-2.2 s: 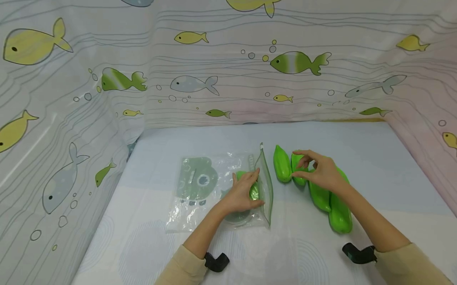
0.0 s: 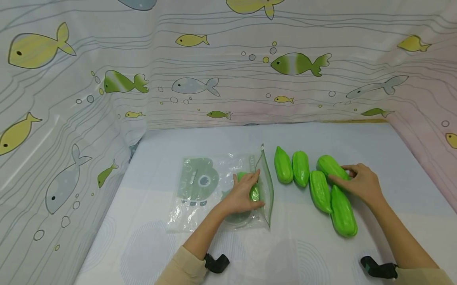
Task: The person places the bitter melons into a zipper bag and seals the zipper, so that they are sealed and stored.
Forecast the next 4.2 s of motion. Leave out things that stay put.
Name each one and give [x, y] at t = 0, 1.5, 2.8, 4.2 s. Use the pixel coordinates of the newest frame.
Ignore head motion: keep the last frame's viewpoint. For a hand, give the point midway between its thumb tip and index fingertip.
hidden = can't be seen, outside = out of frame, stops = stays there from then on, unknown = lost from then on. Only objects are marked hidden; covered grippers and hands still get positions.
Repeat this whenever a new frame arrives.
green bitter melon: [334, 172] [307, 169] [285, 174] [272, 181]
right hand: [334, 174] [307, 173] [284, 180] [268, 184]

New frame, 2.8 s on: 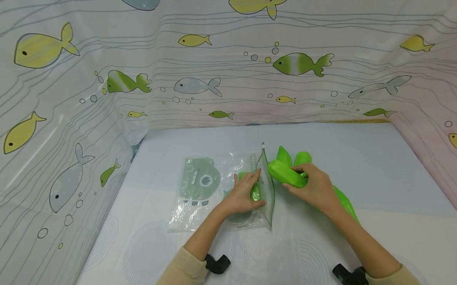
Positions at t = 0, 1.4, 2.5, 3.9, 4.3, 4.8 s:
green bitter melon: [287, 174] [274, 181] [259, 191] [251, 191] stops
right hand: [286, 179] [270, 184] [259, 189] [257, 193] [261, 187] [272, 189]

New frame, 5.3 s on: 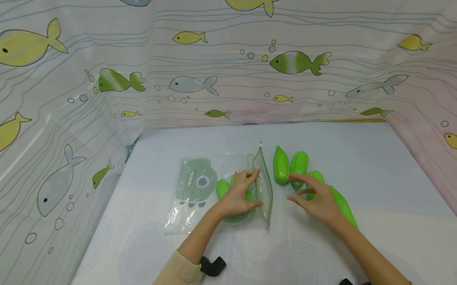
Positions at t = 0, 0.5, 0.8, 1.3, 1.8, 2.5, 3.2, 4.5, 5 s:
green bitter melon: [345, 210] [345, 210] [345, 210] [345, 210] [345, 210] [345, 210] [351, 216] [352, 207] [350, 195]
right hand: [286, 189] [298, 190] [303, 191] [314, 194] [325, 199] [335, 206] [342, 211] [345, 204] [345, 194]

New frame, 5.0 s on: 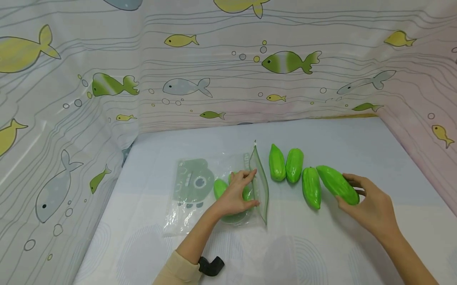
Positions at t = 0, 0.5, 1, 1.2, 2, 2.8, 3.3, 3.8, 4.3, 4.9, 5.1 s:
green bitter melon: [338, 185] [328, 179] [315, 176] [309, 176] [281, 174] [269, 178] [266, 182] [262, 185] [254, 191] [240, 188] [241, 188]
right hand: [339, 189] [330, 182] [317, 178] [311, 177] [282, 178] [268, 180] [262, 184] [257, 184] [257, 190] [253, 192] [256, 189]

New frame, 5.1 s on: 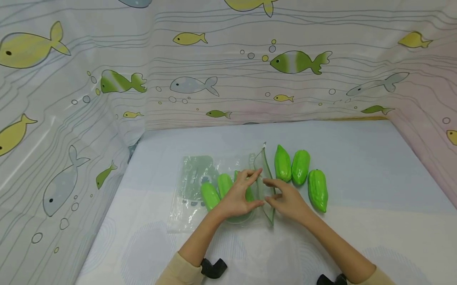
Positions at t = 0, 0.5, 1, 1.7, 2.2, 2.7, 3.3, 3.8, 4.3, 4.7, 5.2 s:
green bitter melon: [318, 191] [318, 191] [318, 191] [318, 191] [318, 191] [319, 190] [321, 189] [326, 185] [328, 183] [331, 182] [330, 180]
right hand: [261, 190] [271, 193] [295, 193] [315, 190] [319, 191] [316, 191] [317, 190] [325, 189] [328, 187] stops

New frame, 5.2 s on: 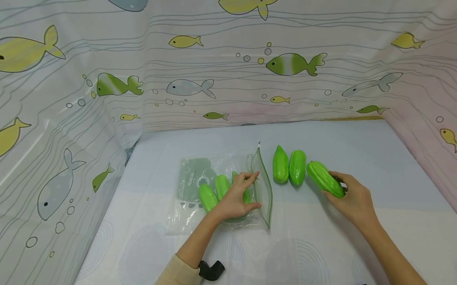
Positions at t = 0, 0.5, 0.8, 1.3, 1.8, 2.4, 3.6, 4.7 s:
green bitter melon: [326, 180] [325, 178] [324, 177] [316, 177] [309, 178] [299, 179] [281, 182] [272, 187]
right hand: [326, 185] [325, 184] [323, 183] [315, 183] [309, 184] [299, 184] [280, 188] [268, 192]

